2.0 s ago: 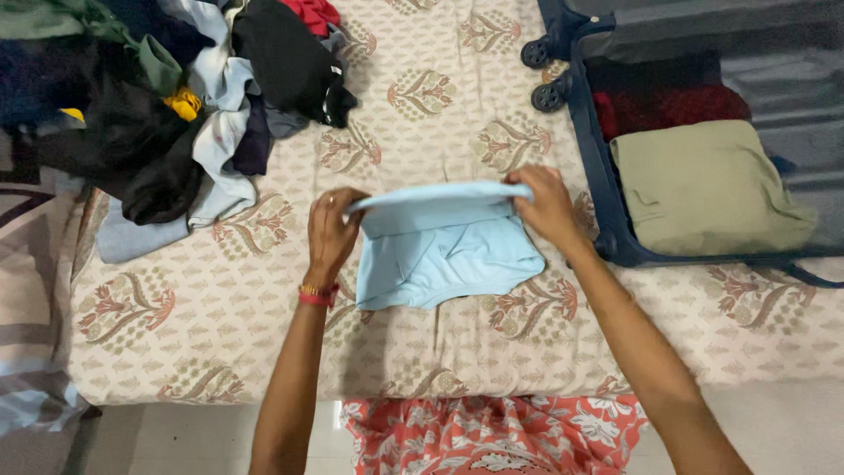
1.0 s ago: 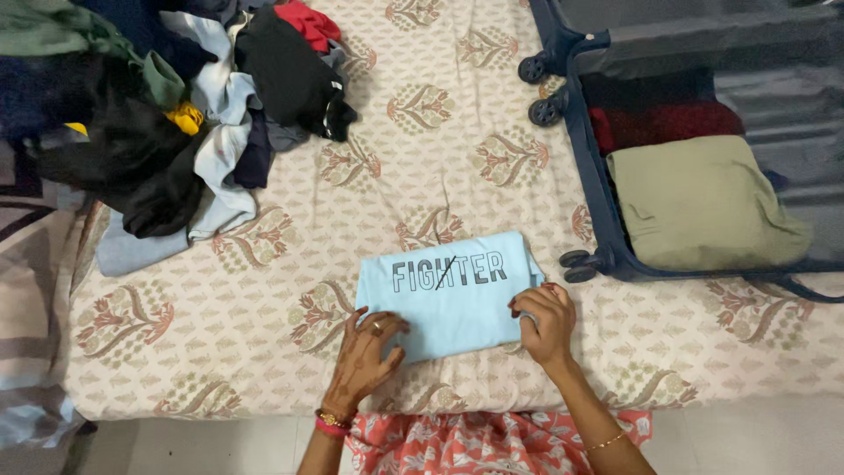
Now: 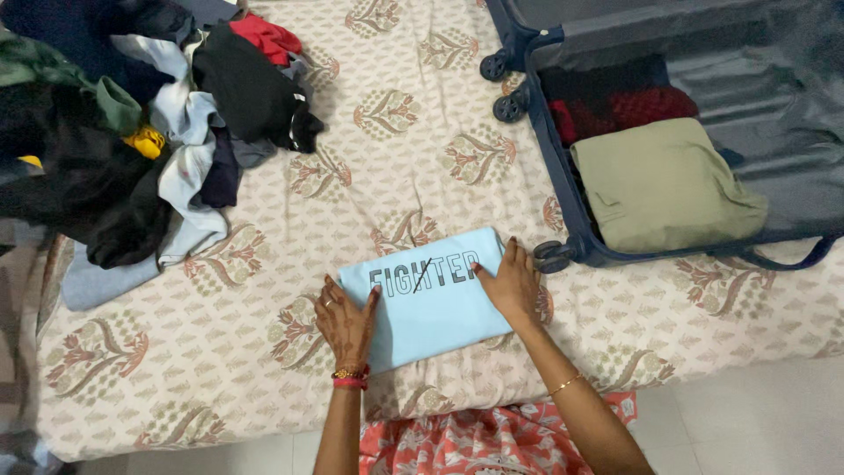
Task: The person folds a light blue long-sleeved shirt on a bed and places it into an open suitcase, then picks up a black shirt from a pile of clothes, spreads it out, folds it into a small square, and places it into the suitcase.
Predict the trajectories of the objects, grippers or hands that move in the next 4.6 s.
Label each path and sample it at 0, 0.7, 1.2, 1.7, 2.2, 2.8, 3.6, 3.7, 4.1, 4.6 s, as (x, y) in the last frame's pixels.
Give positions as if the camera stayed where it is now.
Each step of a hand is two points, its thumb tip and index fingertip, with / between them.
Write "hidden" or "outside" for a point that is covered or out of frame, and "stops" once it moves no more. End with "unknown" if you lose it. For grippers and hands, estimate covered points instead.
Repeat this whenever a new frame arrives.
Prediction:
light blue FIGHTER shirt: (426, 298) (429, 294) (571, 213) (681, 189) (666, 198) (649, 198) (653, 202) (654, 200) stops
left hand: (378, 289)/(327, 276) (366, 280)/(347, 273) (481, 204)/(458, 191) (601, 161)/(580, 149) (596, 180)/(601, 130) (647, 265)/(656, 177) (641, 269)/(651, 183) (648, 259)/(648, 187) (647, 209)/(646, 179) (644, 205)/(643, 177)
right hand: (474, 268)/(515, 240) (485, 263)/(489, 246) (666, 172)/(666, 152) (770, 153)/(770, 146) (729, 178)/(735, 164) (640, 226)/(680, 154) (628, 236)/(666, 164) (628, 233)/(668, 163) (637, 209)/(661, 175) (647, 211)/(651, 180)

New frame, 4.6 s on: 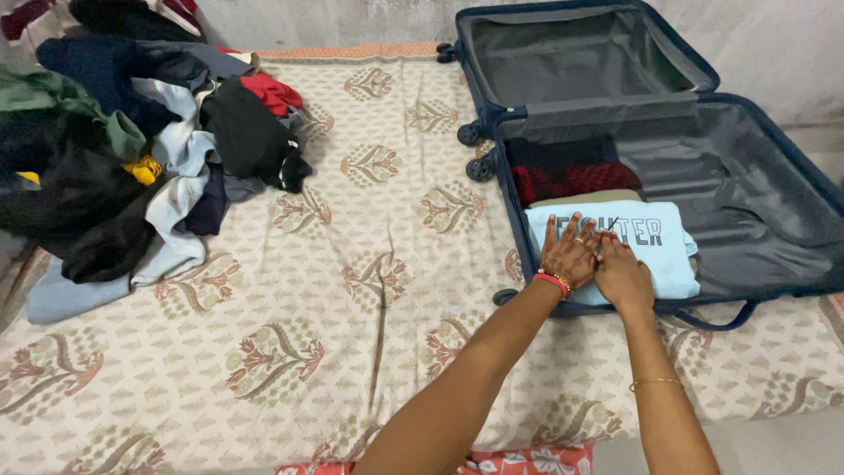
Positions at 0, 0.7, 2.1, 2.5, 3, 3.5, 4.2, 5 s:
black OXO T-shirt: (249, 135) (249, 135) (249, 135) (245, 123) (243, 164) (305, 240) (381, 282) (386, 261)
left hand: (599, 256)/(599, 232) (545, 220)/(552, 193) (256, 172)/(239, 151) (248, 170)/(248, 159) (260, 216)/(254, 204) (370, 306)/(364, 293) (344, 310)/(356, 278) (302, 214)/(300, 212)
right hand: (602, 262)/(606, 234) (553, 228)/(558, 197) (264, 171)/(251, 142) (264, 159)/(259, 158) (280, 210)/(271, 206) (378, 296)/(377, 291) (430, 355)/(431, 315) (430, 279)/(443, 248)

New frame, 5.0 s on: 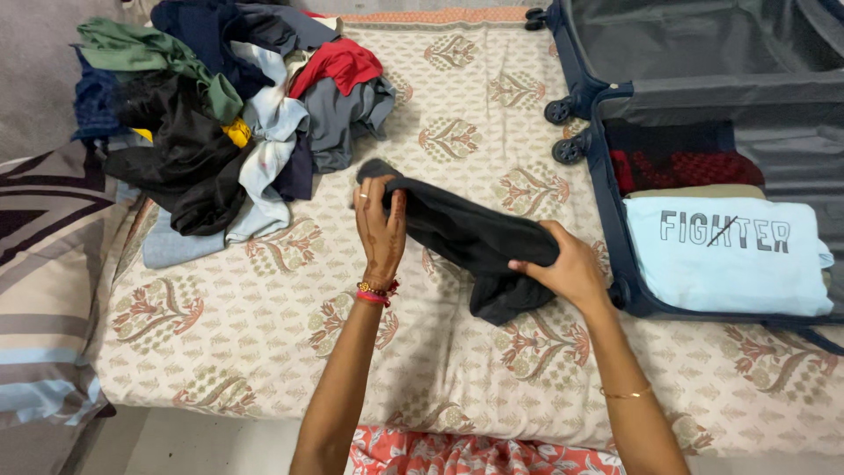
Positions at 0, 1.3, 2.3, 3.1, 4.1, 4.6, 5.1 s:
black OXO T-shirt: (472, 240) (388, 268) (436, 222) (440, 223) (456, 245) stops
left hand: (399, 188)/(395, 185) (227, 191)/(211, 189) (495, 156)/(479, 120) (437, 365)/(416, 318) (361, 370)/(375, 357) (357, 271)/(345, 263) (372, 253)/(362, 256)
right hand: (519, 263)/(535, 232) (504, 327)/(488, 320) (515, 317)/(512, 302) (565, 293)/(560, 279) (599, 347)/(592, 341) (556, 336)/(569, 323) (393, 398)/(371, 357)

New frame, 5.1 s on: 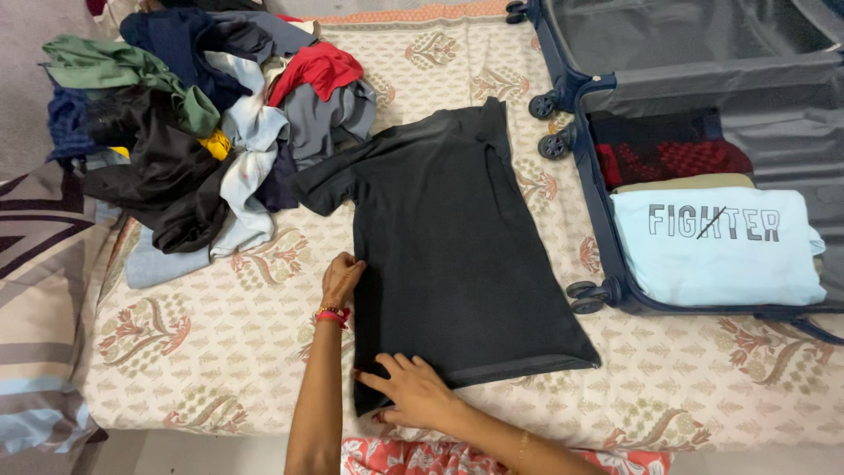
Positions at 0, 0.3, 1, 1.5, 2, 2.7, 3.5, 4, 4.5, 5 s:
black OXO T-shirt: (446, 261) (444, 261) (445, 257) (445, 255) (470, 257) (474, 257) (468, 253) stops
left hand: (362, 264)/(353, 267) (360, 258)/(350, 252) (360, 245)/(357, 253) (356, 242)/(356, 244) (417, 208)/(402, 182) (441, 245)/(432, 211) (403, 233)/(382, 224) (393, 231)/(387, 228) stops
right hand: (385, 418)/(362, 375) (372, 397)/(364, 378) (377, 410)/(350, 388) (381, 382)/(384, 358) (449, 359)/(448, 375) (471, 361)/(482, 377) (429, 389)/(424, 360) (419, 407)/(418, 381) (454, 358)/(468, 331) (456, 357)/(463, 346)

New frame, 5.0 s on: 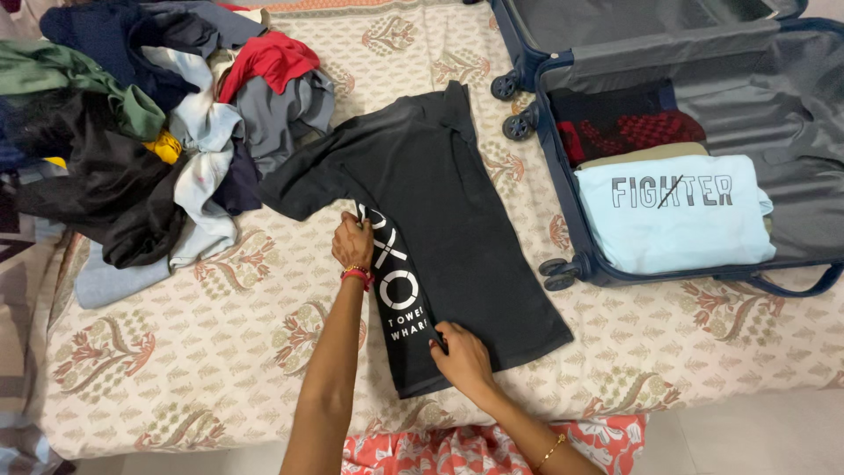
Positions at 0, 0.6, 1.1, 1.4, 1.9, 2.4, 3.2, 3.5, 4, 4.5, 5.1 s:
black OXO T-shirt: (435, 237) (430, 238) (431, 230) (431, 235) (432, 237) (424, 230) (415, 226) (417, 222) (413, 210) stops
left hand: (365, 219)/(354, 221) (351, 224)/(347, 222) (386, 221)/(363, 202) (384, 226)/(365, 207) (387, 224)/(372, 205) (363, 209)/(341, 198) (320, 163)/(314, 156) (316, 159)/(318, 156) (318, 159)/(316, 157) (302, 161)/(307, 159) (300, 160)/(305, 158)
right hand: (432, 341)/(439, 329) (432, 347)/(439, 333) (430, 356)/(437, 345) (430, 357)/(444, 337) (414, 281)/(416, 262) (386, 215)/(378, 197) (373, 194)/(368, 178) (358, 154)/(350, 142) (347, 135)/(340, 127) (346, 110)/(346, 103) (343, 130)/(339, 114)

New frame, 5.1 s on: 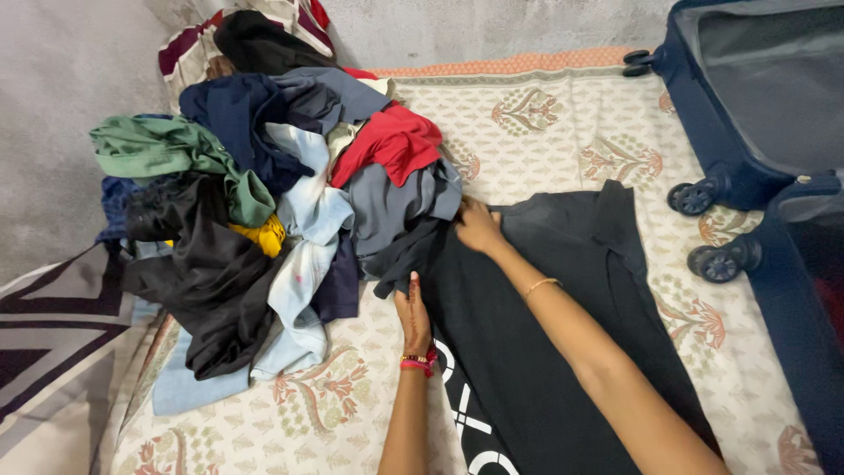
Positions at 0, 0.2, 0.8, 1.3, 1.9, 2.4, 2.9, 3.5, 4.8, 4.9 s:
black OXO T-shirt: (551, 350) (551, 349) (554, 345) (557, 353) (573, 362) (574, 363) (579, 364) (594, 361) (624, 453) (620, 447)
left hand: (414, 274)/(418, 265) (413, 274)/(415, 265) (413, 274)/(416, 264) (422, 276)/(424, 268) (536, 285)/(511, 257) outside/(510, 442) outside outside outside outside
right hand: (462, 224)/(460, 203) (480, 208)/(475, 195) (472, 198)/(476, 185) (457, 251)/(456, 236) (513, 217)/(512, 214) (521, 205)/(519, 195) (474, 217)/(465, 211) (472, 217)/(472, 197) outside outside

